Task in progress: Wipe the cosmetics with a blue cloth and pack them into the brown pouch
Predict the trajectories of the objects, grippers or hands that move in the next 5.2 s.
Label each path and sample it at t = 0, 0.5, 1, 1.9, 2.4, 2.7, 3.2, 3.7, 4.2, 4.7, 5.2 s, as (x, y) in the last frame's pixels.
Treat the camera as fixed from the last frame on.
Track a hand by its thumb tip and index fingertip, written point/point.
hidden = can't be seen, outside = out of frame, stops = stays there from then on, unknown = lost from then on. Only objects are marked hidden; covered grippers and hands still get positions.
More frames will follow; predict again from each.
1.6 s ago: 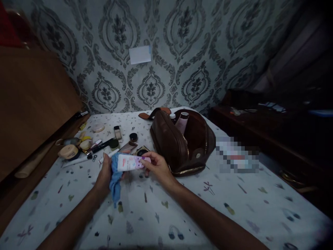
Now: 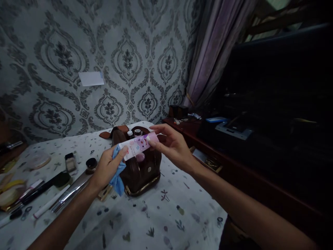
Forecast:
pink and white cosmetic tube: (137, 145) (140, 146) (140, 147) (157, 143) (153, 140) (148, 140) (146, 146) (145, 146) stops
blue cloth: (118, 174) (118, 172) (120, 169) (111, 170) (112, 168) (112, 168) (114, 167) (115, 164) (116, 164) (116, 164) (119, 163)
left hand: (129, 147)/(125, 157) (133, 149)/(126, 161) (131, 150)/(123, 163) (126, 158)/(129, 157) stops
right hand: (149, 142)/(149, 130) (149, 141)/(149, 134) (149, 140)/(148, 132) (158, 139)/(156, 136) (153, 136)/(151, 135) (148, 140)/(146, 139) (144, 144)/(143, 144) (144, 143)/(143, 142) (143, 144)/(143, 143) (142, 142)/(141, 141) (145, 176)/(150, 178)

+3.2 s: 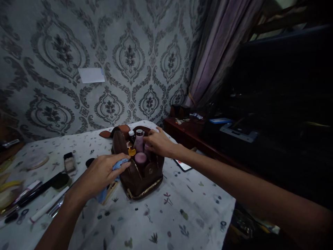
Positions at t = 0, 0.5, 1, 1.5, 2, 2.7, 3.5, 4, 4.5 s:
blue cloth: (116, 170) (117, 168) (118, 167) (117, 168) (120, 166) (61, 193) (56, 202) (61, 202) outside
left hand: (130, 162)/(132, 162) (130, 162)/(131, 163) (130, 162)/(132, 161) (130, 162)/(132, 161) (129, 163)/(133, 158) (75, 172)/(78, 174) (68, 190)/(69, 189) (67, 186)/(69, 187) outside
right hand: (147, 145)/(145, 145) (147, 144)/(145, 143) (146, 145)/(145, 143) (145, 143)/(143, 142) (149, 180)/(153, 182) (139, 199)/(131, 201) (97, 202)/(96, 185) (97, 202)/(95, 187) (97, 201)/(94, 189)

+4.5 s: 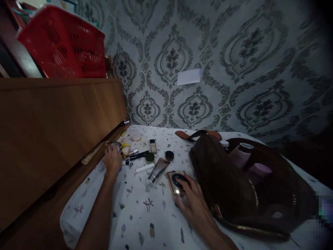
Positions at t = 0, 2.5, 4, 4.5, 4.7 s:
blue cloth: (113, 147) (132, 145) (134, 180) (147, 180) (149, 195)
frosted jar with gold lid: (114, 146) (128, 141) (136, 186) (150, 183) (161, 192)
left hand: (119, 150)/(119, 145) (131, 146)/(133, 139) (143, 185)/(139, 179) (156, 179)/(153, 170) (159, 181)/(160, 177)
right hand: (177, 193)/(175, 180) (180, 195)/(175, 180) (178, 197)/(174, 188) (178, 197)/(173, 188) (170, 206)/(169, 189)

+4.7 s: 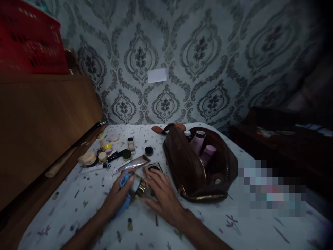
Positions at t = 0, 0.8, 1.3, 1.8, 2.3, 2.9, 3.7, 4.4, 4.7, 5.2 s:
blue cloth: (124, 191) (124, 189) (128, 207) (128, 196) (134, 189) (131, 189) (132, 191) (132, 194) (135, 193) (132, 193)
frosted jar with gold lid: (138, 185) (136, 194) (137, 199) (136, 198) (140, 191) (141, 190) (142, 192) (145, 189) (145, 190) (145, 184)
left hand: (133, 176)/(135, 171) (123, 203)/(130, 192) (142, 183)/(144, 188) (134, 174)/(139, 179) (142, 208)/(144, 177) (140, 194)/(141, 178) (141, 198)/(142, 181) (140, 196)/(143, 181) (144, 207)/(145, 177) (142, 194)/(140, 177)
right hand: (145, 196)/(144, 181) (140, 207)/(139, 185) (138, 212)/(138, 191) (139, 209)/(139, 185) (141, 197)/(143, 180) (142, 197)/(144, 179) (144, 195)/(144, 181) (141, 200)/(149, 188) (141, 201)/(147, 182) (144, 194)/(150, 182)

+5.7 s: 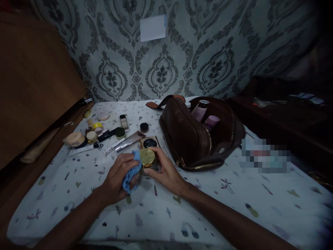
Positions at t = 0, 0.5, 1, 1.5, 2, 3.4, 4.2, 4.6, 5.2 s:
blue cloth: (132, 172) (139, 175) (131, 180) (130, 179) (133, 179) (133, 181) (131, 173) (135, 169) (128, 169)
frosted jar with gold lid: (147, 158) (148, 170) (143, 172) (145, 168) (144, 170) (145, 171) (146, 166) (146, 163) (140, 165)
left hand: (137, 175)/(141, 164) (142, 174)/(148, 159) (136, 163)/(136, 165) (139, 170)/(139, 153) (143, 177)/(142, 156) (143, 178)/(141, 158) (139, 177)/(139, 154) (146, 179)/(142, 153) (133, 158)/(137, 154)
right hand: (143, 169)/(146, 150) (138, 180)/(141, 149) (137, 186)/(136, 152) (138, 181)/(143, 147) (136, 182)/(136, 156) (139, 183)/(137, 158) (138, 183)/(143, 158) (144, 167)/(143, 155) (140, 179)/(145, 162)

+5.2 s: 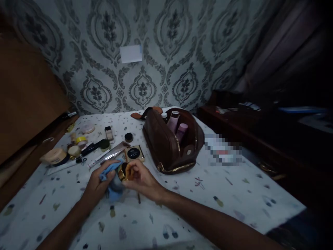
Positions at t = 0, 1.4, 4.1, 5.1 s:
blue cloth: (111, 179) (145, 175) hidden hidden
frosted jar with gold lid: (122, 174) (150, 151) hidden hidden
left hand: (115, 168)/(120, 163) (144, 146)/(155, 154) (169, 162)/(192, 158) (170, 163)/(192, 159)
right hand: (121, 186)/(128, 170) (155, 162)/(157, 137) (180, 152)/(175, 147) (190, 144)/(191, 148)

